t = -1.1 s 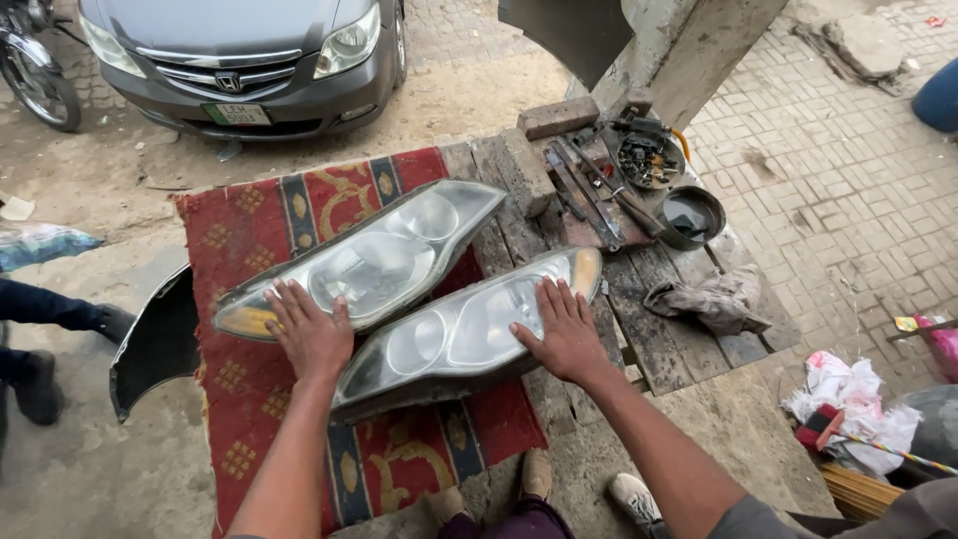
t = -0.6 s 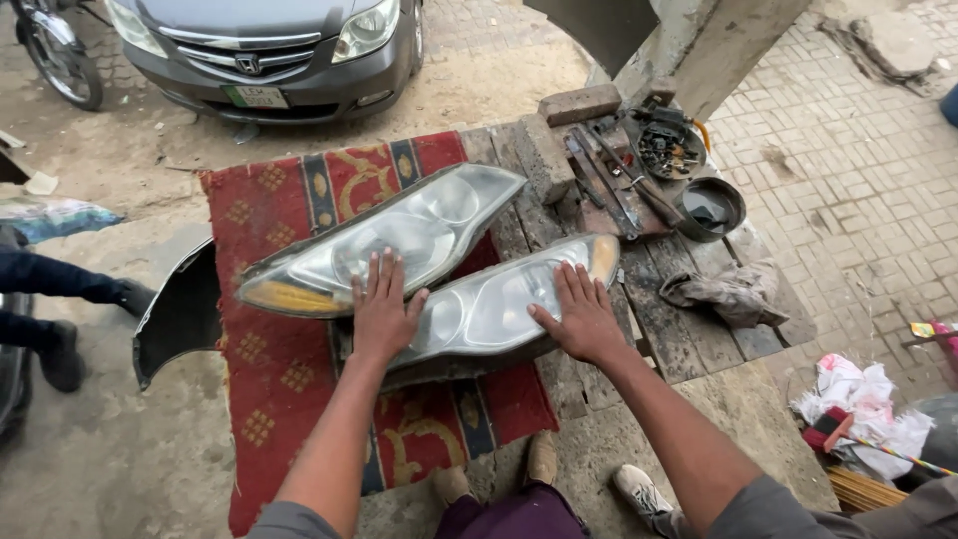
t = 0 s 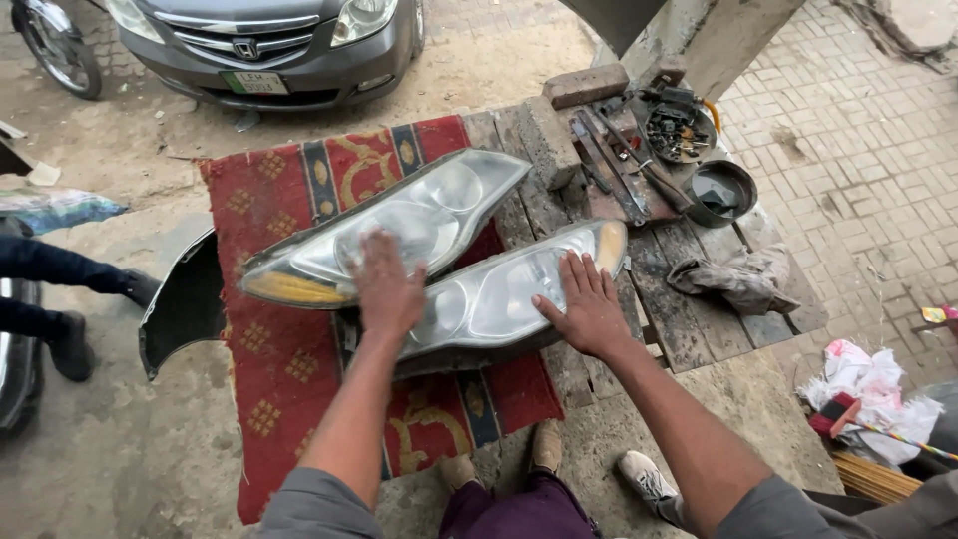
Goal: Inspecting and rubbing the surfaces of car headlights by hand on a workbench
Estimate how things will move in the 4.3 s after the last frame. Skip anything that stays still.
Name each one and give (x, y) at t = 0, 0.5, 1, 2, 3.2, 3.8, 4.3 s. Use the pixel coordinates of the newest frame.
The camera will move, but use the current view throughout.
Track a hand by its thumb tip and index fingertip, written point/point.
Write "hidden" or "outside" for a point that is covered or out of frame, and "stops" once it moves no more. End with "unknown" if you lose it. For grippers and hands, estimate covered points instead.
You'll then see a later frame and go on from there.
left hand: (427, 265)/(387, 232) (368, 301)/(324, 273) (431, 286)/(406, 253) (342, 271)/(277, 254) (398, 298)/(363, 267) (418, 246)/(375, 215) (461, 246)/(451, 217)

